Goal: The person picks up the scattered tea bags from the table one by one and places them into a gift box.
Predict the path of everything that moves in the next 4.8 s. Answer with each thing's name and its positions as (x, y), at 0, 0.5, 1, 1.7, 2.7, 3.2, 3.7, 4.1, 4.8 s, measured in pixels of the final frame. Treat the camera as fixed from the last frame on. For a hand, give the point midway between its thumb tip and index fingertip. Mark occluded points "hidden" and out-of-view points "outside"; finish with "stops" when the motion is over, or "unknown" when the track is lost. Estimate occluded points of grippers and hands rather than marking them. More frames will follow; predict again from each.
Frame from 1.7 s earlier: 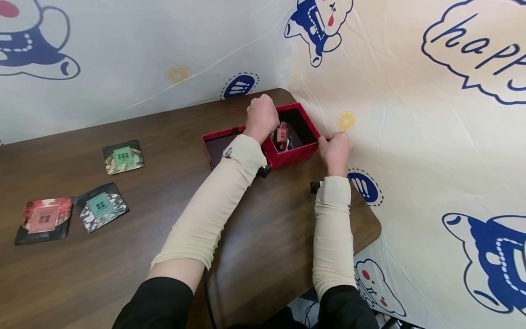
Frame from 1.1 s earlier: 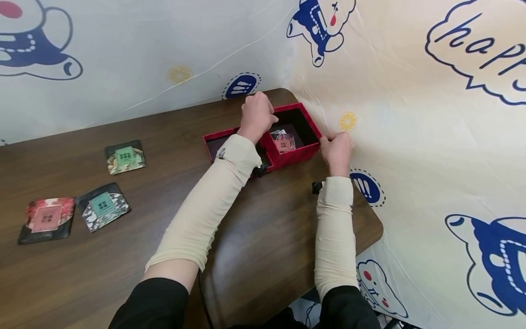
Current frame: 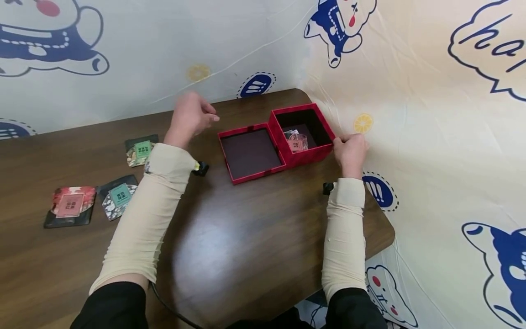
light green tea bag: (141, 150) (141, 150) (141, 150) (141, 150) (141, 150) (146, 145) (150, 143) (160, 125) (211, 116)
left hand: (210, 117) (176, 122) (146, 129) (121, 139) (119, 141) (117, 141) (119, 131) (128, 120) (182, 111)

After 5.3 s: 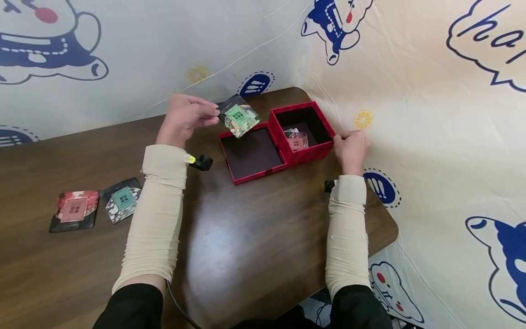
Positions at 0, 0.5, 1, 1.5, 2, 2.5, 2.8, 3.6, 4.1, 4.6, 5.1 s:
light green tea bag: (238, 116) (257, 112) (277, 115) (292, 118) (296, 128) (297, 136) (296, 142) stops
left hand: (209, 109) (229, 106) (250, 107) (269, 111) (280, 117) (285, 121) (277, 117) (221, 128) (186, 143) (146, 162) (106, 177)

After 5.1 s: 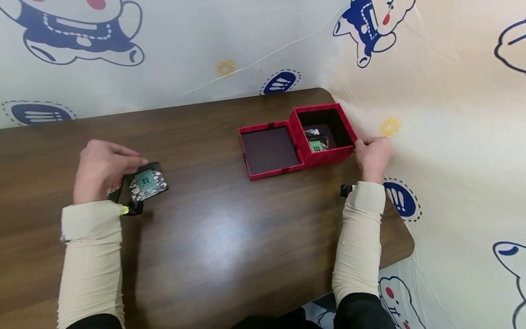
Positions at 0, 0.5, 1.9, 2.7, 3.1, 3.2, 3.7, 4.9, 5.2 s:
teal patterned tea bag: (146, 182) (146, 182) (167, 141) (225, 126) (251, 124) (258, 125) (287, 122) (317, 128) (319, 131)
left hand: (134, 159) (119, 172) (136, 135) (194, 120) (222, 117) (228, 117) (261, 112) (295, 114) (301, 115)

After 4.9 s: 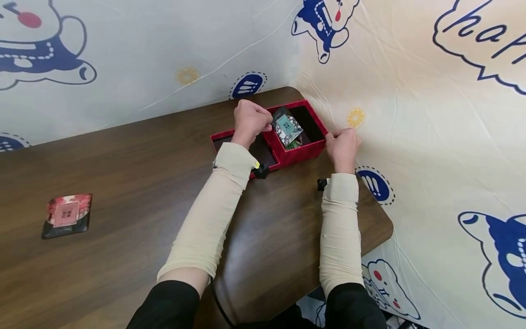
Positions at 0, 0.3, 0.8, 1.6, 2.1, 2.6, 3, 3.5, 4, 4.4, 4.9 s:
teal patterned tea bag: (287, 127) (289, 130) (288, 136) stops
left hand: (263, 116) (269, 116) (273, 118) (262, 117) (229, 122) (194, 135) (166, 145) (138, 156) (103, 168) (80, 175) (57, 192)

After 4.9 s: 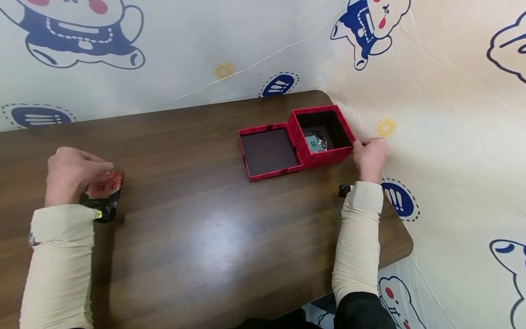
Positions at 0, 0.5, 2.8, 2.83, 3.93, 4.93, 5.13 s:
red and black tea bag: (104, 188) (104, 188) hidden hidden (208, 134) (261, 129) (276, 125)
left hand: (98, 168) (75, 172) unknown

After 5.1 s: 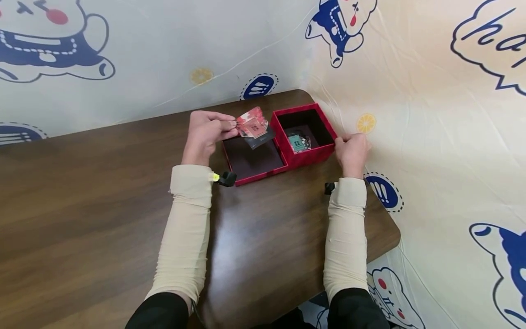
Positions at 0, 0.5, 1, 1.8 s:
red and black tea bag: (255, 127) (281, 123) (297, 126) (300, 135)
left hand: (227, 120) (255, 116) (277, 115) (285, 121)

